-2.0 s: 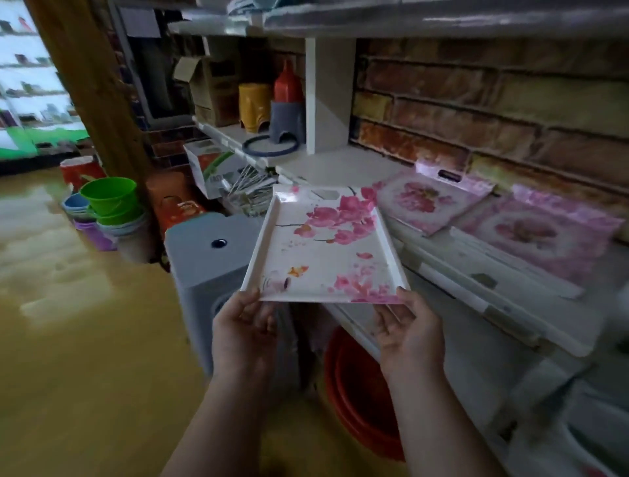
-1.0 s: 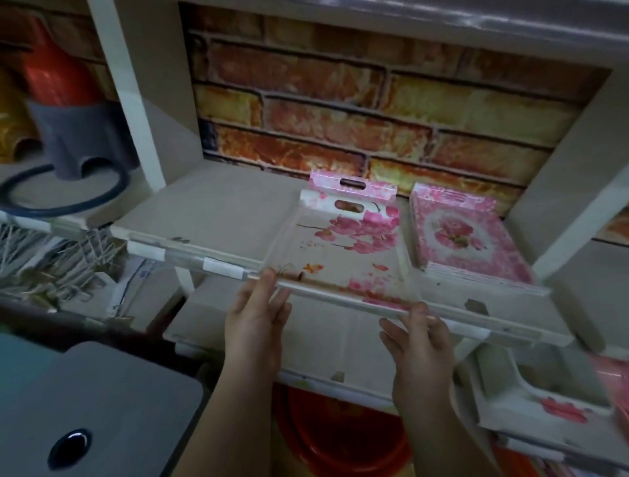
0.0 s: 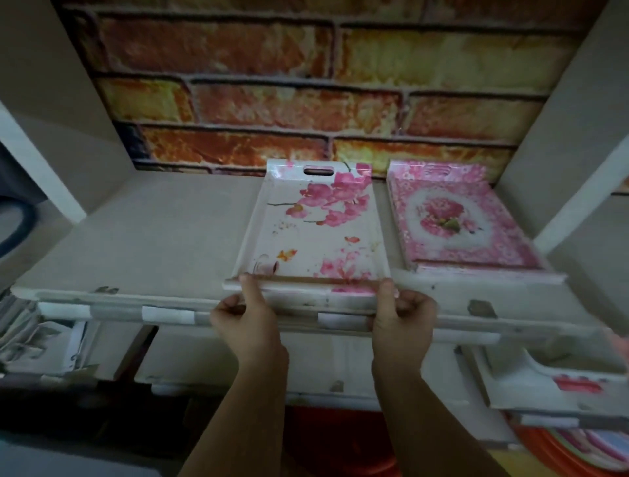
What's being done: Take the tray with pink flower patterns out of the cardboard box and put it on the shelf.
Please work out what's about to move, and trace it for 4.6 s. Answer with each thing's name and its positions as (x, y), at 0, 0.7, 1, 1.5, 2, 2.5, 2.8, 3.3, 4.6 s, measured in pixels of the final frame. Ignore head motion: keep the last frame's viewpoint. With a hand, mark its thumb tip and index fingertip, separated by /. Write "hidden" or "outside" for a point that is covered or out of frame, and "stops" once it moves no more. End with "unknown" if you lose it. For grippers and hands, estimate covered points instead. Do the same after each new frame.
white tray with pink flowers: (314, 228) (322, 215) stops
left hand: (246, 273)/(245, 297) (466, 398)/(472, 441) outside unknown
right hand: (389, 280)/(398, 296) outside unknown

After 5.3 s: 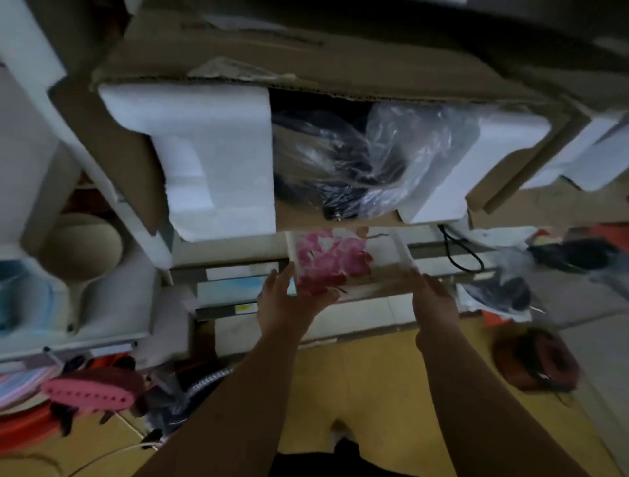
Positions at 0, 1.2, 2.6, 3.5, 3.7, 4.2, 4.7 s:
white tray with pink flowers: (349, 258) (362, 240) hidden hidden hidden hidden hidden
left hand: (340, 290)/(296, 260) (329, 260)/(323, 258) unknown
right hand: (413, 266)/(418, 274) (435, 256)/(431, 257) outside unknown

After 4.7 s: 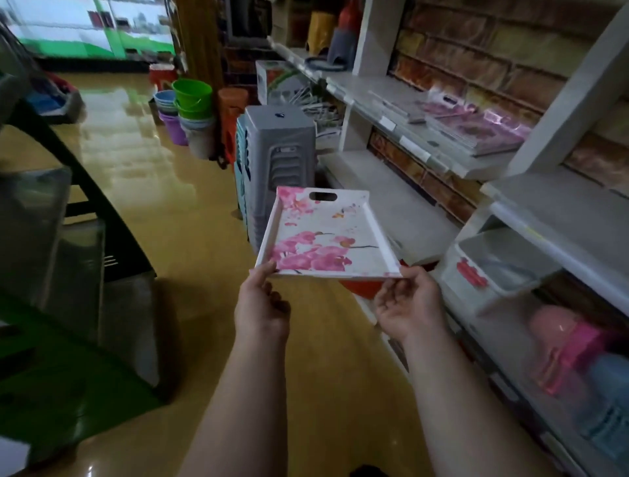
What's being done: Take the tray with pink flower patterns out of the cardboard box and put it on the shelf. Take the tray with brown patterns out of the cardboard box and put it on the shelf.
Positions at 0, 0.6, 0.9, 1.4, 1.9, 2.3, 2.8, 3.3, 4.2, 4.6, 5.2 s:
white tray with pink flowers: (327, 234) (336, 134) (363, 103) (386, 107) (402, 102) (409, 98) (413, 102) (413, 102) hidden hidden hidden
left hand: (279, 266)/(272, 265) (299, 146)/(296, 147) (330, 111)/(326, 112) (349, 101)/(344, 102) (360, 77)/(361, 90) (369, 81)/(370, 101) (378, 97)/(376, 114) (403, 97)/(398, 121) outside/(583, 311) outside unknown
right hand: (391, 272)/(392, 272) (377, 162)/(379, 159) (401, 126)/(401, 124) (409, 121)/(411, 121) (401, 99)/(400, 107) (401, 92)/(389, 111) (405, 106)/(392, 120) (441, 142)/(420, 153) outside/(599, 409) outside unknown

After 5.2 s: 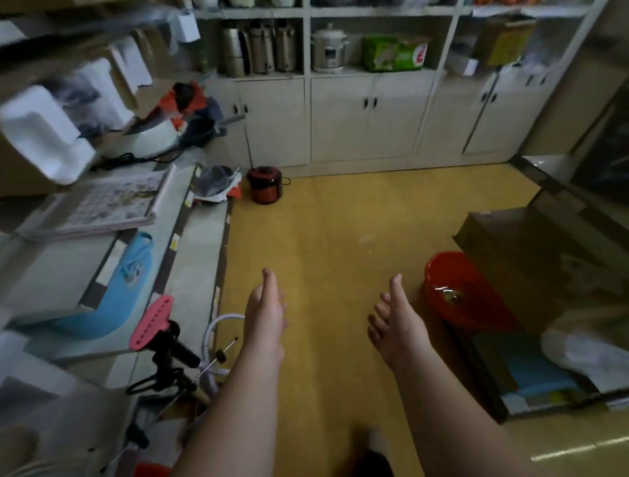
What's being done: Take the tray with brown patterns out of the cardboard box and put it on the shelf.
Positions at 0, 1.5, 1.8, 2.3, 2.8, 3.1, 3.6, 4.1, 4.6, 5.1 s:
tray with brown plaid and floral pattern: (98, 203) (135, 184) (139, 185) (137, 182) (133, 178) (134, 170) (196, 185) (360, 285) (536, 359) outside
left hand: (265, 265)/(275, 276) (152, 185)/(129, 216) (161, 192)/(123, 206) (160, 187)/(144, 206) (151, 177)/(145, 182) (140, 173)/(137, 184) (250, 200)/(241, 200) (422, 262)/(419, 282) (591, 318)/(587, 333) outside
right hand: (392, 274)/(377, 295) (199, 155)/(199, 160) (170, 164)/(172, 170) (141, 161)/(153, 162) (152, 164)/(159, 170) (165, 157)/(165, 160) (228, 166)/(228, 163) (321, 231)/(318, 248) (470, 370)/(470, 383) outside

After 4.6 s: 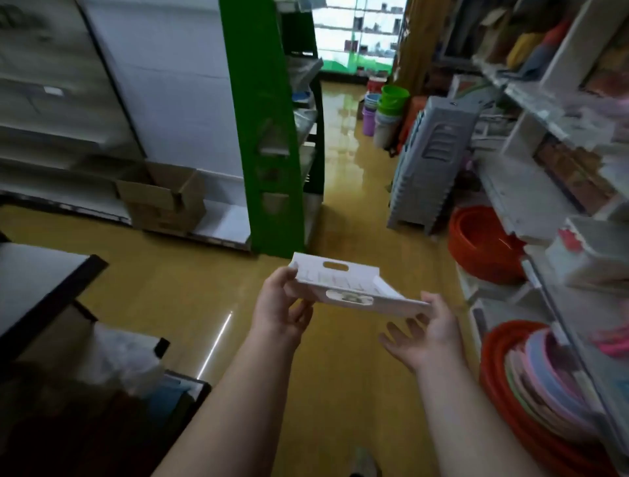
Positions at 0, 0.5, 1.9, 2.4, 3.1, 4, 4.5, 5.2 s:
tray with brown plaid and floral pattern: (349, 285) (403, 219) (427, 102) (493, 54) (526, 51) (554, 61) (564, 67) (562, 69)
left hand: (301, 273)/(302, 275) (355, 218)/(355, 226) (403, 105)/(400, 115) (467, 55)/(468, 62) (516, 49)/(522, 65) (535, 75)/(533, 82) (543, 79)/(533, 94) (531, 92)/(526, 117)
right hand: (416, 293)/(405, 297) (440, 222)/(428, 229) (453, 115)/(447, 120) (523, 62)/(520, 65) (553, 55)/(546, 66) (556, 87)/(559, 93) (563, 93)/(566, 107) (533, 108)/(531, 122)

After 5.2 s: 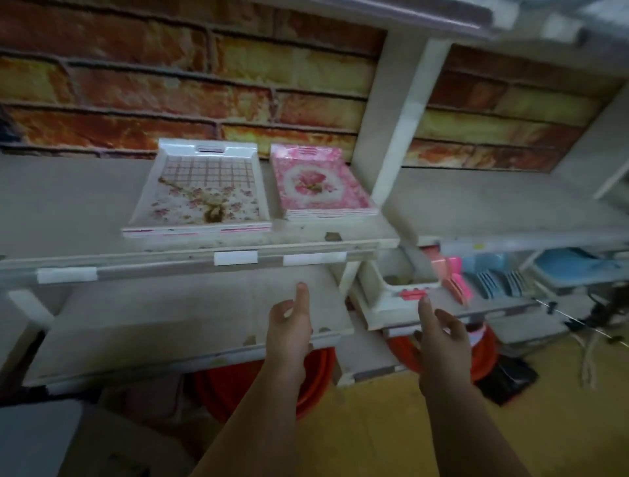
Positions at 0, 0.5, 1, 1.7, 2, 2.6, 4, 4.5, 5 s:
left hand: (299, 278)/(299, 298) outside/(572, 342) outside outside outside outside unknown
right hand: (424, 300)/(433, 310) outside outside outside outside outside outside unknown

